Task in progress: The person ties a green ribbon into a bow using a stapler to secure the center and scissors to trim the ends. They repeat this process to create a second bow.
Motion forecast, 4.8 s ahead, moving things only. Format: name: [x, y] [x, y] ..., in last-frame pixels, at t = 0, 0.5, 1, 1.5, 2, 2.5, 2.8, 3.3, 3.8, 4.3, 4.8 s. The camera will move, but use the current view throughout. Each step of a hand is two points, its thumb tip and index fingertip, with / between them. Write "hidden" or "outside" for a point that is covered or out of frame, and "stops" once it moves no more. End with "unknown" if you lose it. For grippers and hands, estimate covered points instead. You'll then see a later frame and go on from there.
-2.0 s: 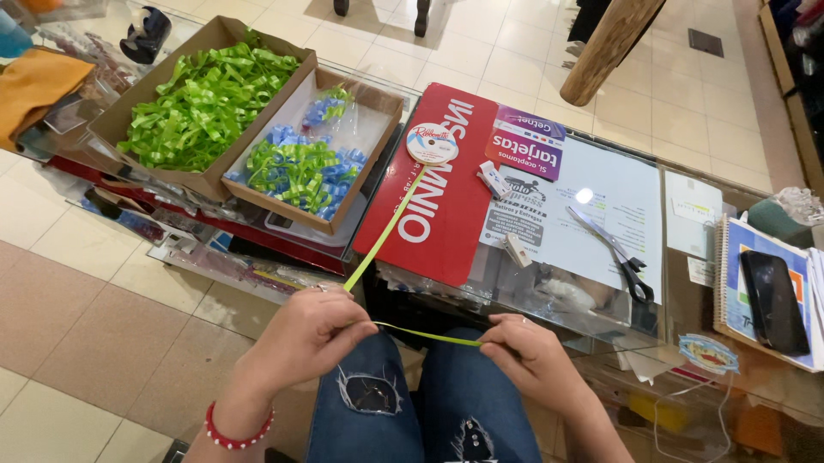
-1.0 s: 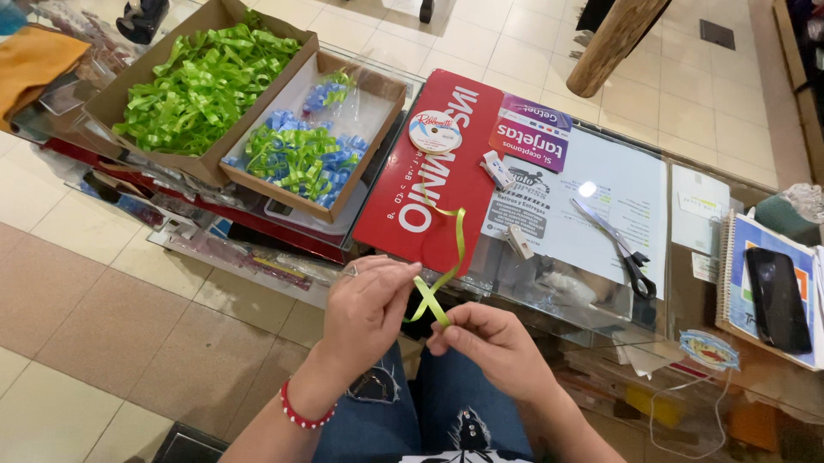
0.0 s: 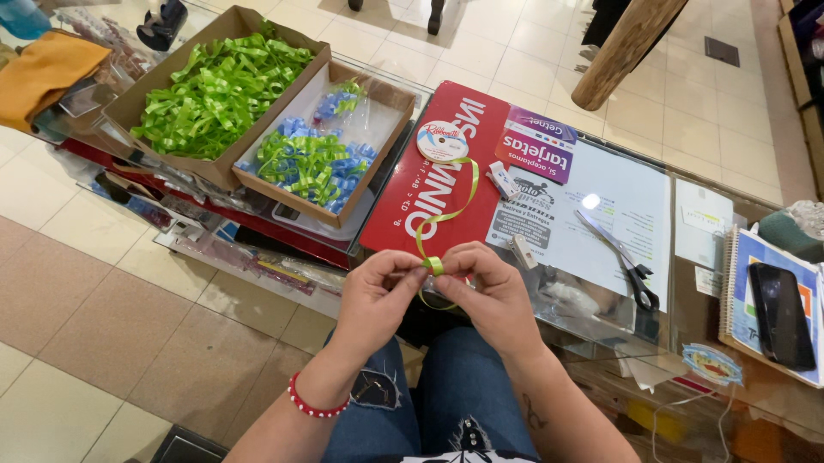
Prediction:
green ribbon: [434, 266] [441, 272] [432, 273] [427, 281] [429, 280] [426, 278] [428, 279] [423, 275] [418, 268] [412, 265] [418, 278]
left hand: [425, 271]/[426, 267] [436, 278]/[438, 272] [423, 273]/[429, 273] [426, 275]/[427, 275] [430, 275]/[433, 274] [429, 274]/[433, 269] [431, 277]/[434, 270] [426, 269]/[426, 261] [425, 263]/[419, 259] [415, 255]/[410, 251] [421, 270]/[419, 264]
right hand: [430, 280]/[440, 272] [439, 265]/[450, 261] [426, 287]/[436, 282] [446, 276]/[438, 271] [433, 269]/[436, 270] [431, 272]/[437, 270] [435, 270]/[436, 273] [433, 270]/[431, 275] [427, 276]/[428, 282] [417, 295]/[424, 293] [437, 254]/[436, 258]

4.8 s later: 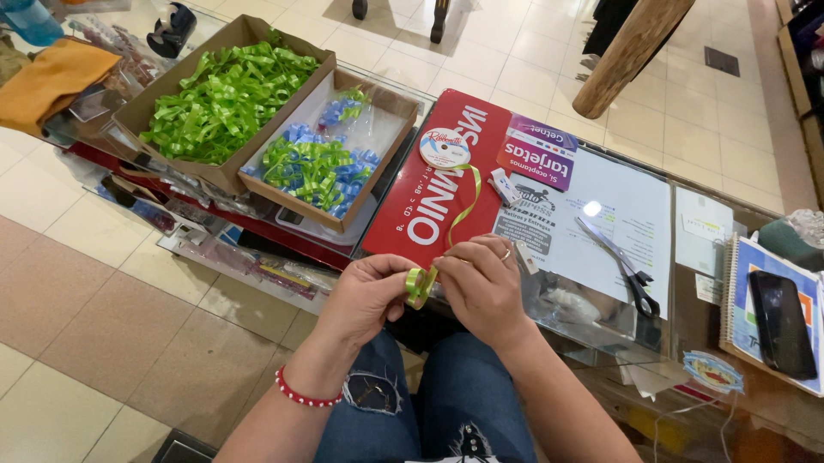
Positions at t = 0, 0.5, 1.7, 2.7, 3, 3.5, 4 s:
green ribbon: [418, 284] [419, 288] [426, 275] [429, 273] [427, 269] [428, 270] [436, 275]
left hand: [422, 277]/[420, 271] [423, 284]/[423, 279] [420, 275]/[422, 268] [430, 266]/[435, 255] [427, 264]/[432, 255] [428, 266]/[433, 258] [435, 270]/[433, 262]

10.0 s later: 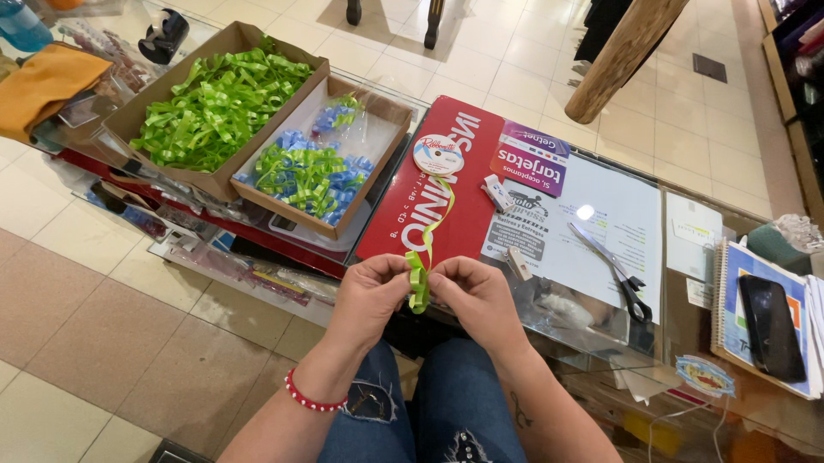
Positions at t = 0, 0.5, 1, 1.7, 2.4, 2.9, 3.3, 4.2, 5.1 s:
green ribbon: [417, 282] [427, 286] [425, 285] [439, 283] [436, 281] [436, 282] [438, 285] [445, 281] [442, 279]
small white stapler: [519, 264] [519, 264] [519, 264] [520, 256] [480, 272] [473, 274] stops
left hand: [422, 275]/[421, 270] [426, 281]/[430, 275] [422, 279]/[428, 276] [437, 278]/[441, 273] [431, 278]/[438, 271] [432, 278]/[439, 269] [436, 279]/[442, 272] [442, 282]/[447, 261] [452, 277]/[458, 277]
right hand: [424, 277]/[424, 281] [439, 280]/[435, 284] [438, 281]/[434, 286] [518, 268]/[525, 257] [478, 280]/[471, 259] [466, 279]/[464, 258] [460, 281]/[460, 260] [460, 275]/[455, 260] [455, 276]/[454, 262]

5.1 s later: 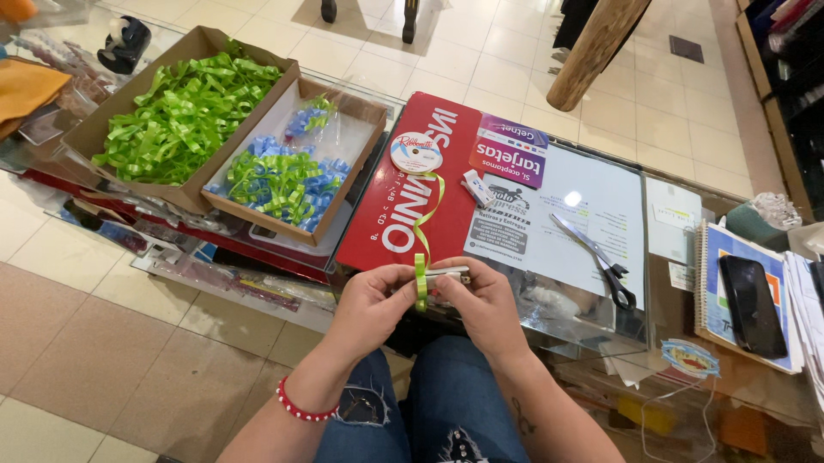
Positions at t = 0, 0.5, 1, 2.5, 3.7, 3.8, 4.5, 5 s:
small white stapler: [443, 275] [440, 275] [440, 278] [468, 264] [454, 275] stops
left hand: [429, 278]/[436, 278] [431, 282]/[435, 278] [432, 280]/[437, 279] [423, 277]/[416, 272] [447, 284]/[442, 276] [446, 287]/[441, 279] [443, 283]/[439, 274] [438, 279]/[434, 267]
right hand: [433, 276]/[432, 262] [431, 276]/[429, 261] [429, 278]/[426, 266] [465, 268]/[473, 251] [444, 269]/[454, 251] [443, 270]/[453, 253] [443, 272]/[449, 254] [442, 271]/[454, 247]

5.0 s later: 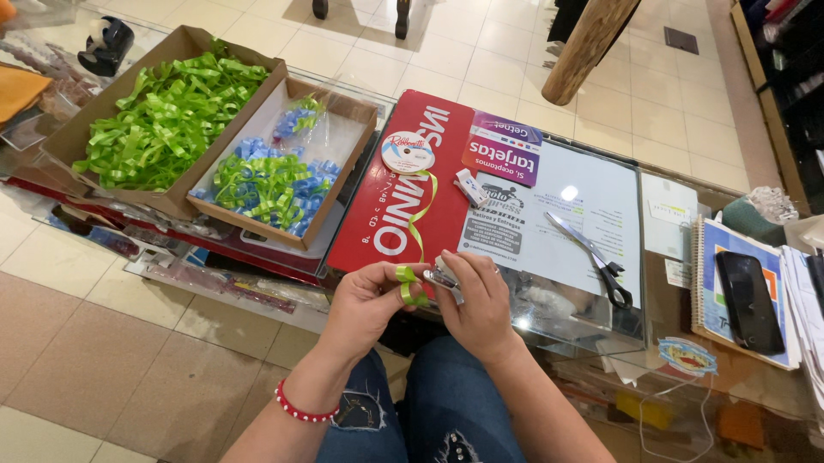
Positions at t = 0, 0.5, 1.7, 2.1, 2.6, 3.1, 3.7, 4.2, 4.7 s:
green ribbon: [409, 284] [399, 280] [409, 292] [412, 303] [415, 302] [416, 301] [414, 285] [400, 283] [357, 297]
small white stapler: [445, 275] [474, 259] stops
left hand: [429, 284]/[426, 271] [413, 279]/[405, 276] [418, 298]/[416, 287] [425, 306]/[426, 283] [421, 307]/[424, 277] [421, 305]/[427, 274] [412, 292]/[413, 281] [398, 276]/[401, 269] [351, 281]/[360, 272]
right hand: [434, 275]/[445, 251] [469, 266]/[477, 245] [415, 289]/[419, 295] [418, 298]/[422, 305] [416, 301]/[424, 305] [417, 298]/[426, 307] [419, 286]/[431, 295] [421, 278]/[432, 289] [446, 285]/[444, 274]

